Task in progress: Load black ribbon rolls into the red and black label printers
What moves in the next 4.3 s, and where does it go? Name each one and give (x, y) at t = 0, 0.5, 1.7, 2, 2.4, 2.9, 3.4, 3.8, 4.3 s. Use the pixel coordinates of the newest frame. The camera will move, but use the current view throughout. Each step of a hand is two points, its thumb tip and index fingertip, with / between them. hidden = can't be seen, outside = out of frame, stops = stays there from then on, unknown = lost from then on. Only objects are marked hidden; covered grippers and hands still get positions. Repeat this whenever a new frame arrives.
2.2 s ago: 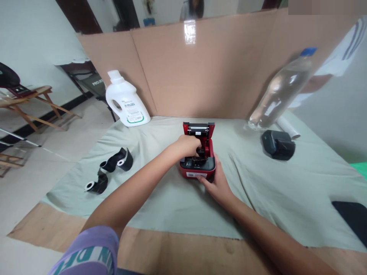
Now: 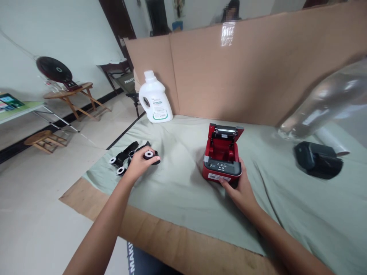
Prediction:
black ribbon roll with white core: (151, 157) (201, 143) (221, 159) (221, 160) (222, 163) (224, 168) (221, 174) stops
left hand: (159, 156)/(153, 156) (204, 155)/(207, 149) (219, 178)/(219, 193) (219, 175)/(219, 189) (222, 177)/(221, 192) (226, 185)/(225, 205) (216, 183)/(214, 200) (211, 151)/(202, 158) (211, 153)/(201, 158)
right hand: (221, 178)/(237, 155) (234, 147)/(231, 141) (228, 151)/(225, 149) (226, 154)/(223, 151) (236, 141)/(236, 148) (239, 136)/(237, 136) (238, 156)/(237, 149) (236, 158)/(236, 146) (236, 159)/(236, 146)

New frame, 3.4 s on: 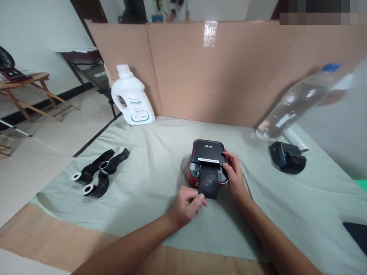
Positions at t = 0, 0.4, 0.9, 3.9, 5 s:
red label printer with black lid: (208, 163) (208, 162) (209, 162) (135, 131) (135, 131)
small black label printer: (288, 157) (288, 157) (288, 157) (288, 157) (234, 151)
black ribbon roll with white core: (208, 182) (130, 126) stops
left hand: (203, 194)/(202, 212) (198, 158)/(187, 165) (198, 160)/(187, 165) (274, 150)/(274, 146) (227, 147)/(226, 141)

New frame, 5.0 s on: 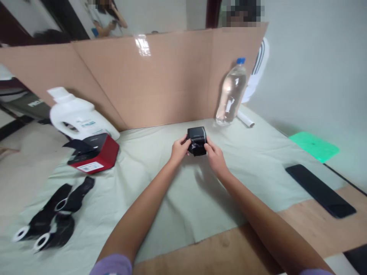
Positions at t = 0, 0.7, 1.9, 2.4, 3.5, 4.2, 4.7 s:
small black label printer: (197, 141) (170, 168) (173, 170) stops
left hand: (191, 140)/(191, 135) (166, 166)/(163, 158) (170, 172)/(164, 162) (171, 174)/(165, 162) (156, 182)/(166, 165) (159, 179)/(164, 165) (161, 180)/(166, 164)
right hand: (205, 144)/(202, 136) (177, 173)/(177, 161) (181, 176)/(179, 164) (180, 177)/(180, 162) (180, 177)/(182, 161) stops

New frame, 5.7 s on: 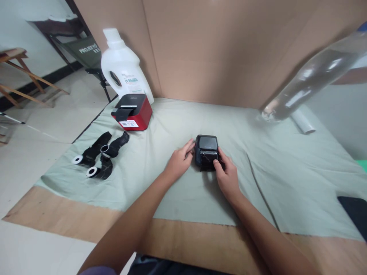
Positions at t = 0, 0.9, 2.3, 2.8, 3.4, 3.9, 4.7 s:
left hand: (191, 153)/(193, 139) (195, 155)/(196, 134) (197, 140)/(194, 128) (184, 136)/(189, 129) (183, 137)/(190, 128) (192, 142)/(194, 126) (186, 131)/(195, 121)

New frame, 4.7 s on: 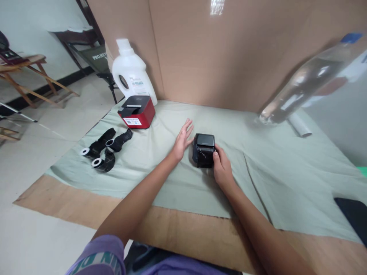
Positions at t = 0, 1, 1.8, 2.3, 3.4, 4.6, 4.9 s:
black ribbon roll with white core: hidden (205, 146) (206, 143) (134, 149) (128, 158) stops
black ribbon roll with white core: (104, 162) (104, 162) (104, 162) (104, 162) (96, 166) (195, 142) (203, 142)
left hand: (185, 127)/(193, 119) (193, 115)/(201, 110) (203, 137)/(205, 137) (136, 153)/(132, 144) (107, 166)/(96, 165) (196, 147)/(193, 145) (200, 153)/(197, 145)
right hand: (215, 152)/(212, 144) (214, 152)/(212, 144) (216, 153)/(213, 144) (216, 152)/(213, 144) (216, 152)/(213, 144) (199, 143)/(191, 141) (209, 138)/(205, 134)

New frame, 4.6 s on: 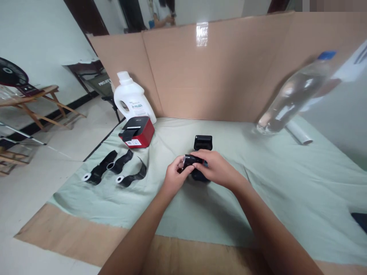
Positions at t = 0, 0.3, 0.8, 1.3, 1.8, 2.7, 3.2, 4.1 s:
small black label printer: (202, 156) (202, 156) (202, 156) (202, 156) (202, 156) (203, 162) (203, 164) (200, 163)
black ribbon roll with white core: (192, 161) (201, 159) (202, 162) (202, 164) (202, 165) (204, 167) (204, 173) hidden
left hand: (193, 166)/(190, 163) (198, 171)/(194, 163) (203, 175)/(199, 164) (203, 175)/(199, 166) (204, 176)/(203, 175) (202, 182)/(204, 180) (201, 186)/(205, 186) (203, 191)/(211, 188)
right hand: (195, 163)/(187, 161) (206, 154)/(202, 150) (206, 157)/(200, 153) (206, 156)/(202, 152) (205, 155)/(202, 153) (208, 149)/(205, 142) (208, 158)/(204, 149) (195, 167)/(205, 147)

